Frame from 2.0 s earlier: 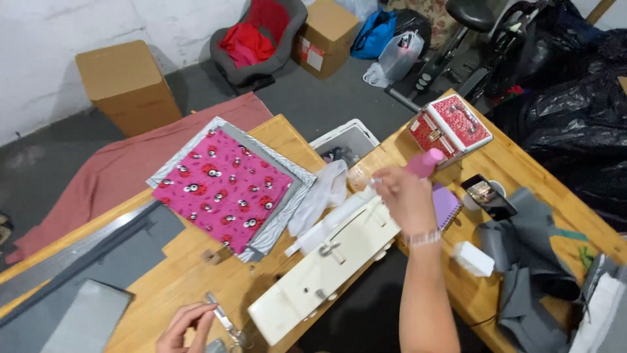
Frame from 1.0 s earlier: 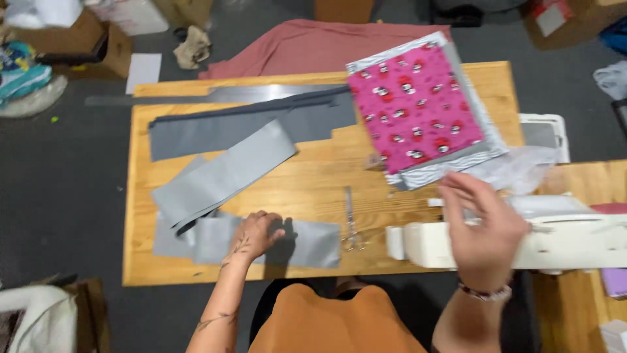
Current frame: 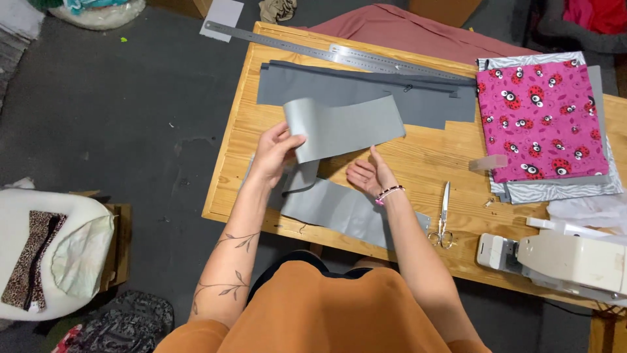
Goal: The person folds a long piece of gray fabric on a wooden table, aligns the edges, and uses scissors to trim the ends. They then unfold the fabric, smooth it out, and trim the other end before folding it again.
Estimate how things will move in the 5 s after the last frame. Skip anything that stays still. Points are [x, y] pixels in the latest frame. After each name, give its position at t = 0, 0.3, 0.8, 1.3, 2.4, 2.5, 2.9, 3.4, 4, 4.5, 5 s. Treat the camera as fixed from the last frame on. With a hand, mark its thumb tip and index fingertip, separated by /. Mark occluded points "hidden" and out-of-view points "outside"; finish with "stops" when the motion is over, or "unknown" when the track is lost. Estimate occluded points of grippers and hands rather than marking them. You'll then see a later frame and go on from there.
light gray fabric strip: [333, 132] [288, 116] [227, 131] [220, 166] [224, 165] [210, 166] [188, 146] [170, 127] [229, 160] [360, 211] [399, 222]
left hand: [305, 139]/[299, 119] [230, 108]/[231, 89] [104, 113]/[116, 91] [102, 156]/[63, 135] [180, 146]/[179, 154] [161, 133]/[159, 144] [83, 113]/[78, 133] [36, 91]/[42, 110] [166, 125]/[165, 127] [331, 188]/[326, 187] [396, 227]/[404, 220]
right hand: [371, 145]/[358, 162] [370, 133]/[352, 144] [306, 158]/[323, 137] [299, 133]/[296, 135] [324, 213]/[322, 190] [313, 217]/[311, 200] [276, 192]/[291, 181] [292, 194]/[294, 192] [306, 183]/[307, 186] [426, 231]/[427, 236] [414, 219]/[423, 220]

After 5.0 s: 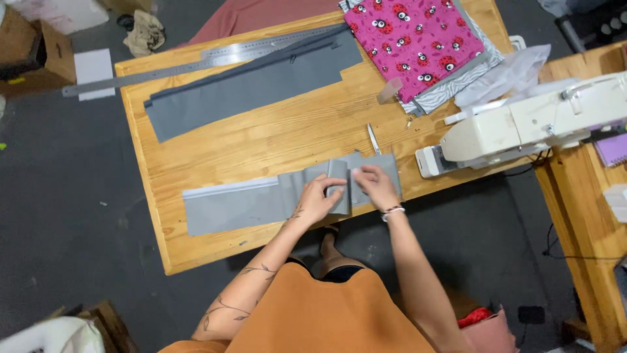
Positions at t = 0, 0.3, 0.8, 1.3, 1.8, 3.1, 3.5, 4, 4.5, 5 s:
light gray fabric strip: [348, 181] [333, 184] [319, 186] [318, 190] [286, 195] [305, 173] [308, 172] [297, 171] [298, 182] [288, 181]
left hand: [339, 189]/[344, 179] [306, 196]/[284, 181] [251, 204]/[242, 182] [273, 229]/[236, 201] [214, 224]/[222, 220] [232, 220]/[211, 200] [236, 205]/[202, 194] [214, 185]/[214, 178] [194, 211]/[180, 213] [188, 212]/[173, 211]
right hand: [355, 173]/[365, 169] [363, 181]/[376, 168] [388, 176]/[393, 167] [394, 178]/[400, 166] [395, 177]/[405, 166] [410, 140]/[420, 127] [333, 168]/[329, 158] [284, 204]/[285, 195] [320, 199]/[324, 190] [289, 216]/[320, 200]

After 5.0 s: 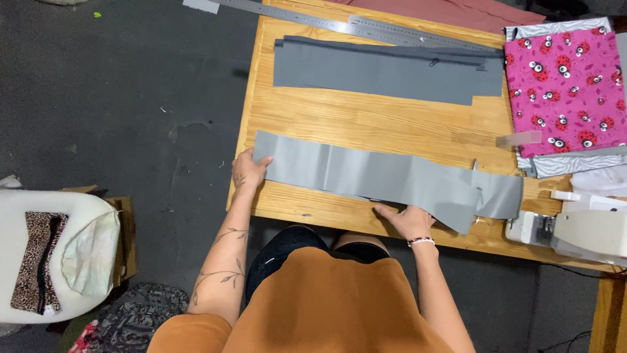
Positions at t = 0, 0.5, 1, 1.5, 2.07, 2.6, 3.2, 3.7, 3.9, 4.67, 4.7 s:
left hand: [272, 159]/[256, 152] [252, 153]/[246, 144] [264, 167]/[266, 150] [263, 168]/[266, 150] [262, 166]/[266, 147] [258, 163]/[262, 146] [285, 178]/[278, 153] [299, 180]/[285, 155] [297, 179]/[283, 154] [291, 177]/[284, 153] [291, 176]/[284, 152]
right hand: [373, 210]/[402, 208] [344, 186]/[354, 177] [317, 175]/[328, 144] [320, 179]/[334, 149] [324, 178]/[333, 149] [326, 177]/[335, 148] stops

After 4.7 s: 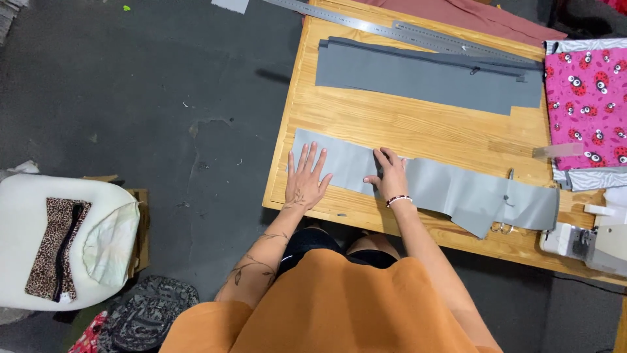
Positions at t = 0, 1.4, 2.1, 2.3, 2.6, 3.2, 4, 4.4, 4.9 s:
small translucent pin box: [557, 150] [557, 150] [557, 150] [557, 150] [557, 150] [557, 150] [563, 148] [426, 135] [379, 136]
left hand: [332, 174]/[326, 150] [306, 139]/[308, 131] [309, 134]/[310, 131] [309, 134]/[310, 132] [309, 135]/[310, 133] [313, 166]/[320, 141] [328, 154]/[321, 142] [400, 154]/[398, 125] [376, 143]/[388, 133]
right hand: [365, 179]/[375, 150] [365, 179]/[376, 150] [365, 179]/[378, 152] [361, 177]/[368, 152] [315, 181]/[308, 159] [319, 176]/[312, 160] [549, 156]/[581, 140] [442, 142]/[449, 125] [379, 137]/[377, 132]

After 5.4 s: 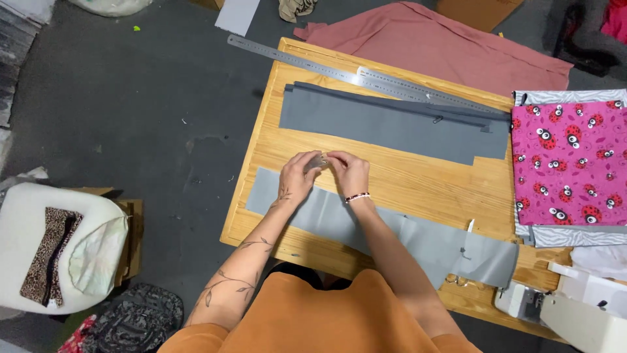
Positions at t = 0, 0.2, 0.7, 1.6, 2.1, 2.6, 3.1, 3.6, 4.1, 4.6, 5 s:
light gray fabric strip: [387, 231] [387, 231] [387, 231] [387, 231] [387, 231] [387, 231] [369, 218] stops
small translucent pin box: [318, 161] [314, 154] [309, 139] stops
sewing pin: hidden [327, 150] [349, 153] [306, 174] [281, 186] [253, 189] [251, 192] stops
left hand: [319, 168]/[320, 152] [320, 160]/[322, 143] [311, 148]/[308, 130] [289, 207]/[268, 188] [287, 206]/[267, 189] [280, 214]/[269, 199] [257, 202]/[253, 202] [247, 203]/[249, 203] [244, 202]/[249, 200] [250, 202]/[254, 196] [248, 201]/[252, 196]
right hand: [327, 159]/[326, 154] [331, 152]/[331, 146] [352, 160]/[356, 153] [304, 197]/[302, 192] [282, 188]/[282, 185] [253, 188]/[254, 185] [251, 191]/[255, 189] [251, 190]/[255, 189] [251, 192]/[255, 191] [254, 189]/[256, 189] [253, 194]/[254, 192]

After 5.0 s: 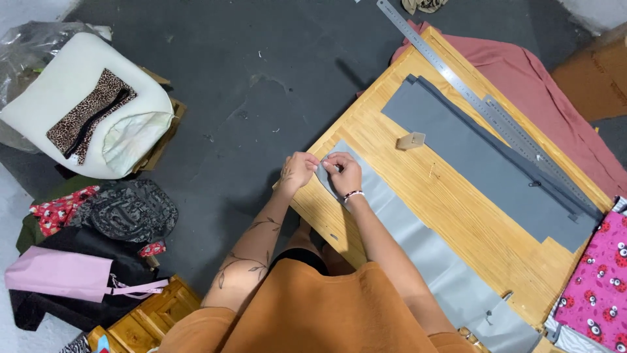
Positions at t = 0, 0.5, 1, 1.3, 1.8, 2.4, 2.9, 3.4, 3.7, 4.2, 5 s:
light gray fabric strip: [416, 240] [425, 251] [434, 255] [434, 256] [435, 258] [423, 251] stops
sewing pin: [431, 170] [431, 170] [431, 170] [431, 170] [431, 170] [431, 170] [434, 167] [433, 170] [360, 152] [347, 138] [345, 141]
left hand: [313, 167]/[318, 164] [349, 175]/[356, 155] [361, 184]/[362, 155] [360, 185]/[362, 155] [360, 187]/[362, 156] [360, 186]/[361, 155] [360, 187]/[361, 155] [359, 185]/[360, 155] [354, 187]/[353, 154] [343, 182]/[349, 153] [340, 177]/[345, 152]
right hand: [323, 163]/[324, 162] [376, 191]/[387, 178] [384, 209]/[399, 204] [385, 203]/[399, 198] [384, 207]/[397, 200] [398, 192]/[409, 192] [430, 166]/[437, 168] [433, 175]/[436, 172] [365, 153]/[366, 150] [350, 140]/[351, 137] [349, 142]/[351, 139]

